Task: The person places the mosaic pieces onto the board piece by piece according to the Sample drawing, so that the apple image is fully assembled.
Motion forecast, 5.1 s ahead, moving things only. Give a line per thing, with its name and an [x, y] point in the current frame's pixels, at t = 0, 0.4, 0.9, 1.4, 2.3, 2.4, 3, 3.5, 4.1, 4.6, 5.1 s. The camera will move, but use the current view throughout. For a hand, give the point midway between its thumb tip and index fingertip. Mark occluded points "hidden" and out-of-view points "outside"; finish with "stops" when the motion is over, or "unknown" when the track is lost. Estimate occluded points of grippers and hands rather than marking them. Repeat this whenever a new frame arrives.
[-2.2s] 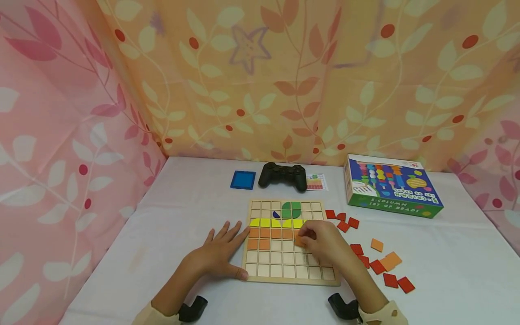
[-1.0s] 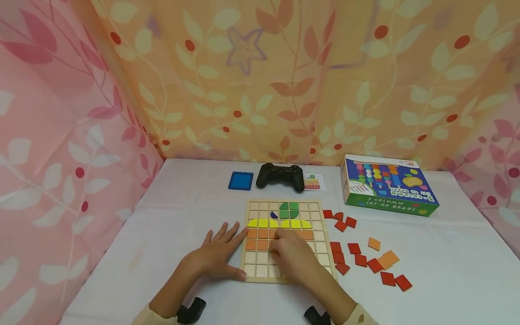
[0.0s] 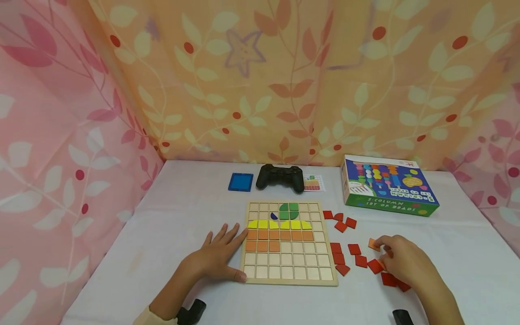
orange square tile: [374, 245] [374, 245] [373, 243] [376, 246] [339, 243] [334, 243] [302, 243] [295, 244] [287, 247] stops
right hand: [377, 257] [374, 252] [372, 249] [372, 249] [336, 244] [330, 243] [299, 244] [291, 245] [283, 252] [281, 253] [284, 258]

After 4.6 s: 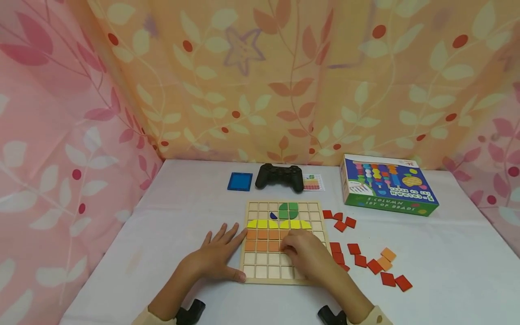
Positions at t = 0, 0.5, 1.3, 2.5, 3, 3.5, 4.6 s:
right hand: [280, 253] [283, 258] [285, 255] [306, 252] [339, 244] [384, 258] [388, 255]

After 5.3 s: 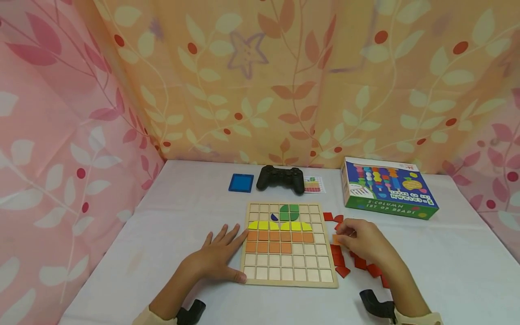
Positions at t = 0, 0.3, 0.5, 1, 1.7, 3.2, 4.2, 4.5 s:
orange square tile: [336, 240] [306, 242] [298, 245] stops
orange square tile: [385, 266] [385, 266] [385, 266] [385, 266] [383, 267] [339, 247] [309, 248] [309, 248]
right hand: [336, 240] [306, 241] [294, 246] [303, 257] [379, 269] [337, 248] [315, 242] [327, 221]

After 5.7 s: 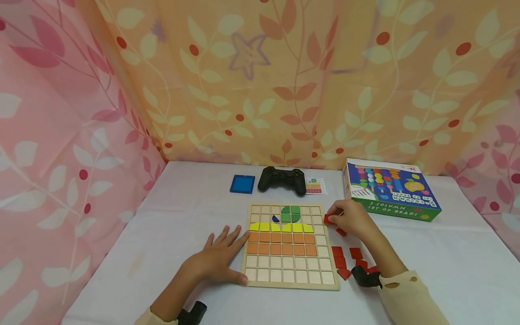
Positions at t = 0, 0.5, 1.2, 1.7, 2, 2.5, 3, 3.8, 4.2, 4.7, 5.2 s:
red square tile: [328, 219] [307, 226] [255, 253] [251, 260] stops
red square tile: [341, 231] [341, 231] [341, 231] [341, 231] [341, 231] [341, 231] [339, 229] [336, 225] [321, 225] [284, 241] [263, 259]
right hand: [328, 220] [305, 226] [254, 253] [250, 263] [249, 264] [254, 257] [332, 228] [333, 230] [316, 229] [278, 247] [259, 265]

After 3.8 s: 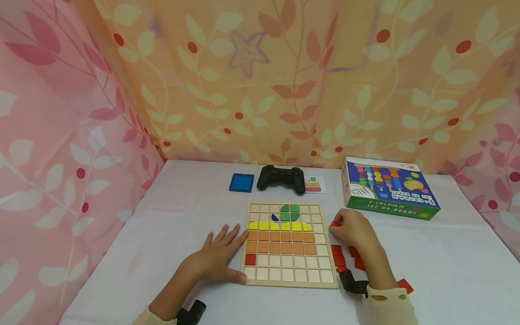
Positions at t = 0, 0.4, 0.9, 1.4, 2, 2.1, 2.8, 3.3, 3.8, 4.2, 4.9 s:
red square tile: [336, 224] [320, 224] [283, 239] [262, 258] stops
red square tile: [354, 223] [354, 223] [354, 223] [354, 223] [354, 223] [354, 223] [356, 220] [348, 222] [334, 222] [315, 226] [281, 247]
right hand: [333, 229] [316, 228] [277, 246] [258, 264] [268, 260] [272, 257] [353, 226] [346, 226] [331, 225] [310, 231] [275, 253]

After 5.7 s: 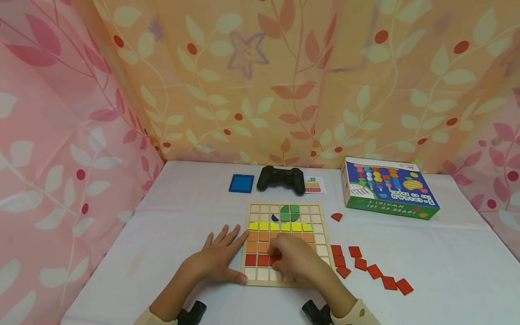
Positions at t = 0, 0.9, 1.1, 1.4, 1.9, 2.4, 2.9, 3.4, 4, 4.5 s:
red square tile: [336, 250] [336, 250] [336, 250] [337, 250] [336, 248] [307, 252] [289, 260] stops
right hand: [271, 266] [335, 253] [334, 255] [336, 254] [334, 249] [305, 252] [286, 262] [285, 267] [292, 266] [336, 273]

